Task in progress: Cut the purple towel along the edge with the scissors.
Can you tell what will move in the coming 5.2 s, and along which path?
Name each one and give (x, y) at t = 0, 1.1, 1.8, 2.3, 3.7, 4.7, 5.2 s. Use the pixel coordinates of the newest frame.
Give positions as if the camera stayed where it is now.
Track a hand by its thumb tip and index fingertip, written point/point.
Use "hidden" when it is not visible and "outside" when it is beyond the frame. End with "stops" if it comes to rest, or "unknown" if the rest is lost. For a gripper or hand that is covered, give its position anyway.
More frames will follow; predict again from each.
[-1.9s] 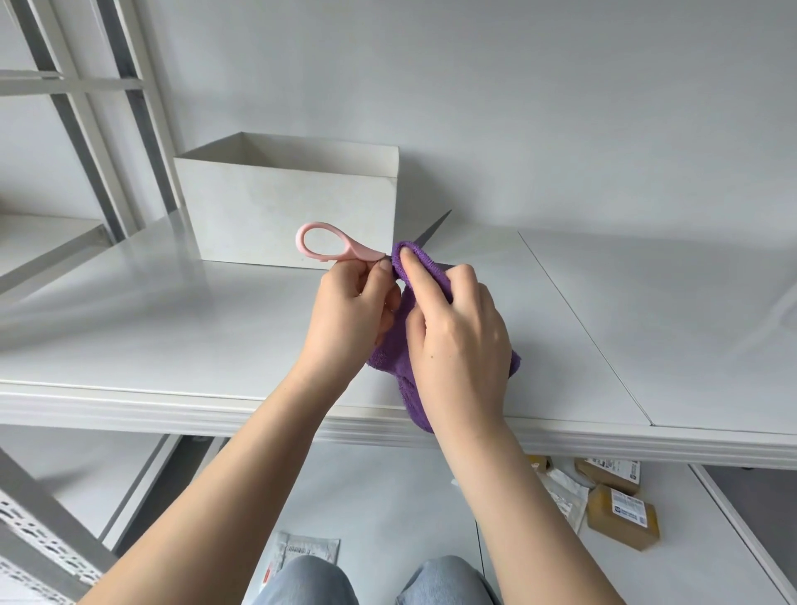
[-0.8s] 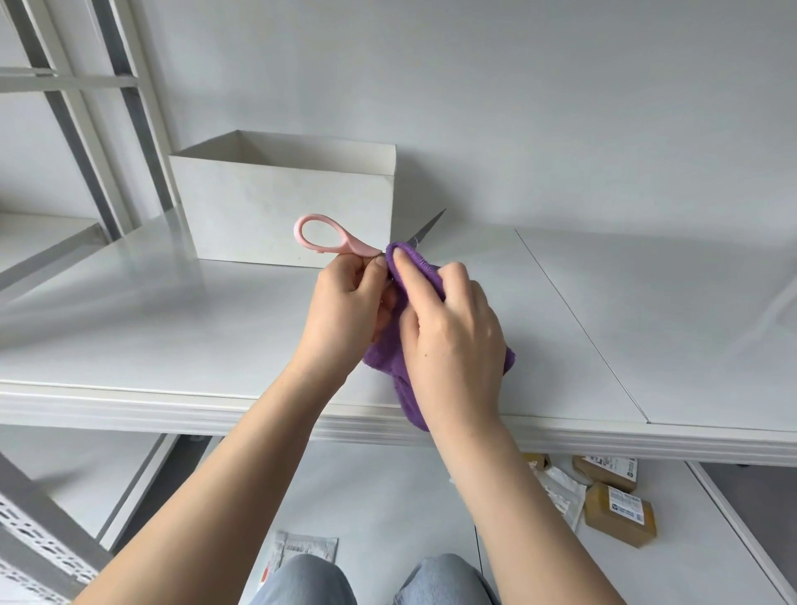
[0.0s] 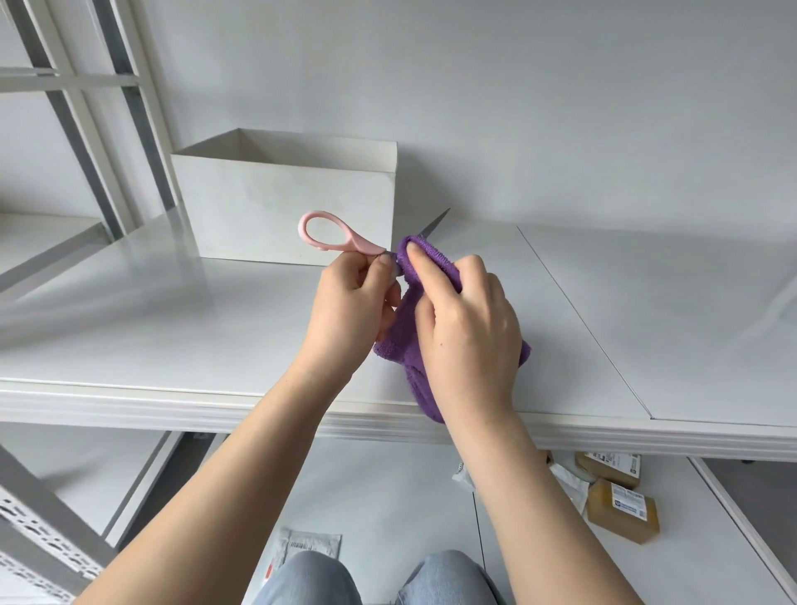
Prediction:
right hand: (443, 287)/(419, 243) (457, 285)/(428, 247) (442, 296)/(421, 244) (439, 293)/(430, 246) (439, 277)/(440, 234) (444, 280)/(434, 235) (441, 278)/(429, 235)

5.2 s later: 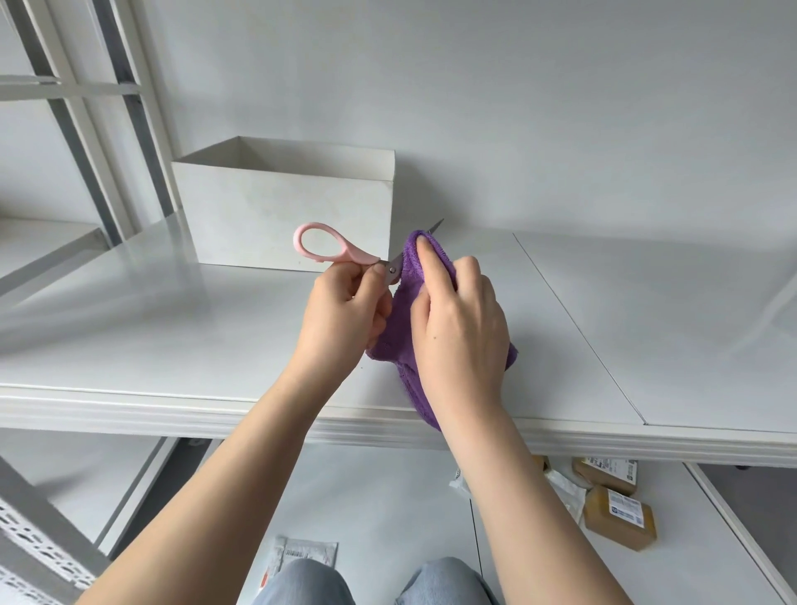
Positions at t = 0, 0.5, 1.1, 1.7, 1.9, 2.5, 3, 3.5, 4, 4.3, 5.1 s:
pink-handled scissors: (391, 268) (376, 260) (398, 272) (378, 276) (384, 275) (382, 283) (386, 286) (389, 288) (394, 291) (396, 290) (400, 294)
purple towel: (412, 326) (470, 314) (453, 311) (501, 268) (506, 291) (494, 300) (493, 295) (487, 299) (482, 305) (481, 301) (485, 299)
left hand: (377, 269)/(384, 297) (361, 260)/(384, 276) (386, 267)/(380, 301) (363, 271)/(380, 299) (368, 273)/(386, 297) (369, 278)/(384, 302) (374, 282)/(389, 305) (378, 283)/(395, 307) (380, 286)/(397, 309) (382, 285)/(399, 309) (388, 288)/(403, 313)
right hand: (438, 285)/(426, 242) (489, 257)/(486, 237) (471, 261)/(457, 231) (542, 228)/(507, 197) (497, 255)/(467, 218) (482, 268)/(446, 244) (482, 267)/(451, 243) (496, 267)/(460, 243) (498, 272)/(462, 248) (489, 272)/(455, 246) (469, 276)/(440, 261)

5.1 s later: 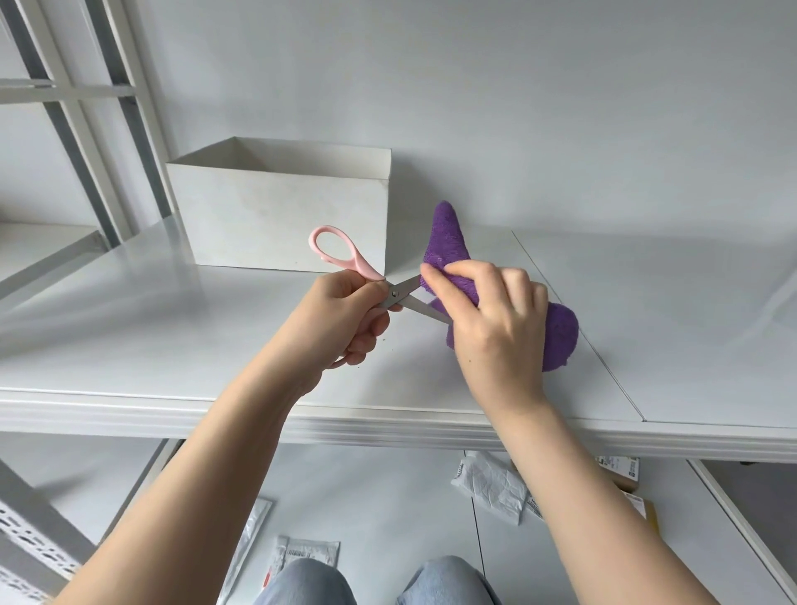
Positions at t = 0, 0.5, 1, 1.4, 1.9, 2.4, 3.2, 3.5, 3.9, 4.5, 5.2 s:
pink-handled scissors: (395, 293) (391, 291) (386, 267) (387, 262) (377, 262) (375, 261) (370, 260) (367, 259) (367, 259) (375, 267) (368, 268)
purple towel: (481, 297) (484, 295) (496, 329) (468, 311) (463, 312) (464, 318) (474, 328) (478, 329) (453, 338) (440, 337) (434, 336)
left hand: (383, 287)/(398, 312) (379, 285)/(396, 306) (369, 266)/(391, 281) (375, 265)/(383, 286) (362, 261)/(378, 280) (359, 260)/(379, 276) (356, 260)/(373, 277) (354, 258)/(369, 275) (351, 264)/(371, 276) (343, 251)/(380, 288) (356, 256)/(375, 303)
right hand: (464, 275)/(435, 260) (471, 275)/(442, 253) (470, 272)/(445, 256) (426, 279)/(416, 255) (426, 282)/(412, 258) (426, 286)/(417, 257) (455, 288)/(441, 253) (465, 289)/(452, 252) (440, 280)/(431, 258) (423, 282)/(411, 265) (395, 280)/(384, 270)

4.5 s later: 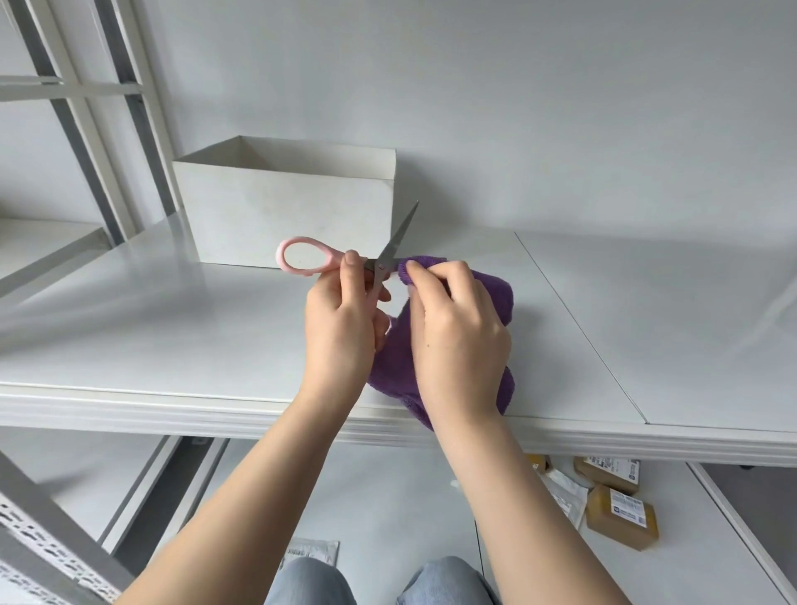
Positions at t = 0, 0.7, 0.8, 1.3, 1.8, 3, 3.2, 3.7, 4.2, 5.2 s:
pink-handled scissors: (381, 266) (374, 267) (372, 267) (372, 266) (378, 268) (374, 266) (364, 260) (393, 278) (402, 284) (410, 270)
purple towel: (445, 337) (439, 335) (436, 336) (434, 337) (439, 337) (417, 355) (418, 362) (415, 369) (424, 381) (414, 384)
left hand: (349, 250)/(386, 287) (362, 255)/(381, 302) (357, 254)/(378, 301) (360, 251)/(379, 300) (352, 251)/(381, 279) (343, 253)/(374, 284) (330, 246)/(370, 273) (394, 279)/(385, 279) (399, 307)/(394, 275) (361, 255)/(389, 262)
right hand: (428, 282)/(416, 265) (401, 280)/(390, 269) (391, 284)/(382, 274) (394, 283)/(384, 270) (402, 285)/(388, 275) (404, 282)/(395, 278) (424, 290)/(417, 274) (414, 257)/(400, 306) (396, 298)/(391, 308) (397, 294)/(391, 303)

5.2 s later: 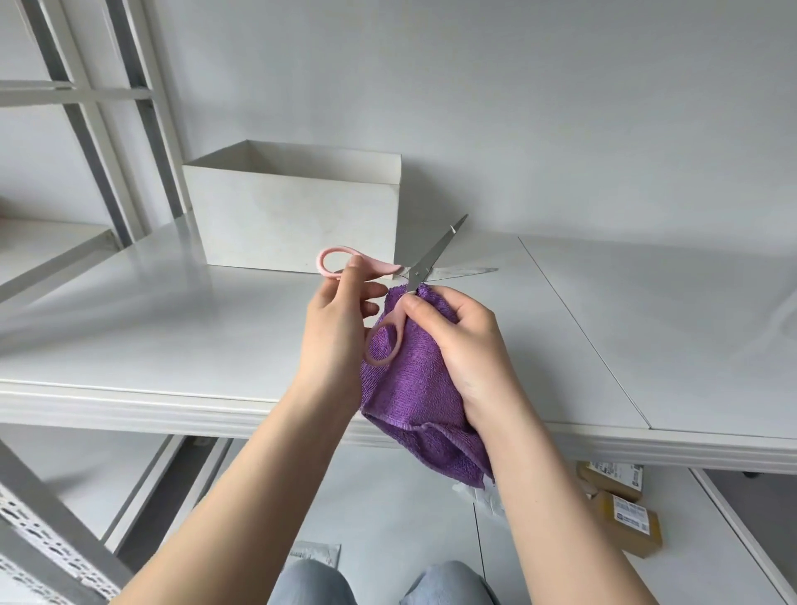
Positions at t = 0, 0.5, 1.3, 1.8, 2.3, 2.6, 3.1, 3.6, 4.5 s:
pink-handled scissors: (416, 274) (412, 278) (395, 267) (409, 269) (393, 262) (397, 272) (397, 279) (388, 276) (380, 271)
purple towel: (418, 387) (418, 387) (438, 352) (482, 329) (477, 333) (482, 331) (479, 331) (471, 328) (461, 325)
left hand: (368, 259)/(396, 266) (354, 250)/(385, 268) (332, 243)/(357, 263) (356, 242)/(387, 260) (346, 237)/(375, 256) (351, 248)/(376, 264) (348, 250)/(372, 266) stops
right hand: (403, 298)/(397, 307) (397, 302)/(390, 303) (466, 276)/(473, 289) (434, 272)/(438, 270) (422, 313)/(410, 267) (439, 315)/(426, 267) (445, 310)/(431, 265) (424, 317)/(408, 273) (414, 318)/(398, 276)

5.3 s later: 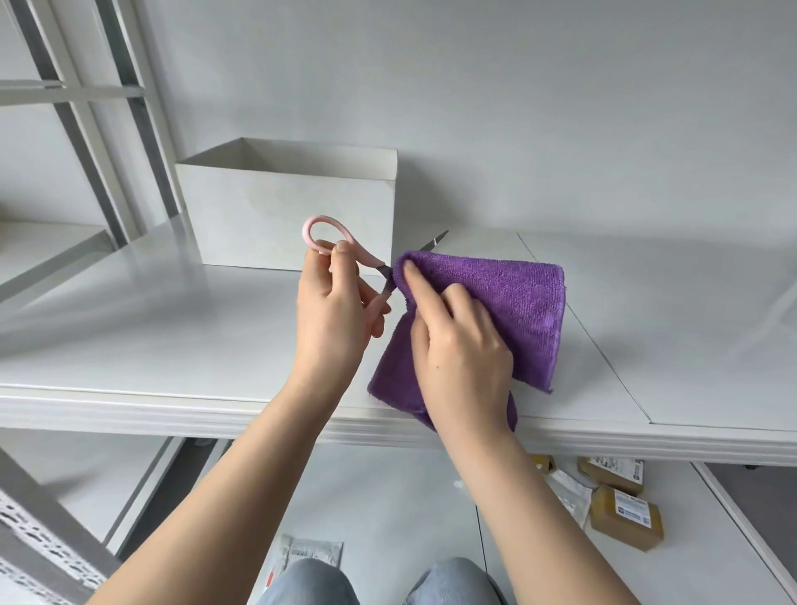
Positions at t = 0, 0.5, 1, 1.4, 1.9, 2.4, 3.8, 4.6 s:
right hand: (431, 305)/(417, 263) (421, 310)/(408, 267) (430, 309)/(413, 266) (431, 308)/(412, 266) (419, 318)/(396, 277) (420, 322)/(396, 283) (417, 316)/(402, 274) (420, 318)/(401, 275)

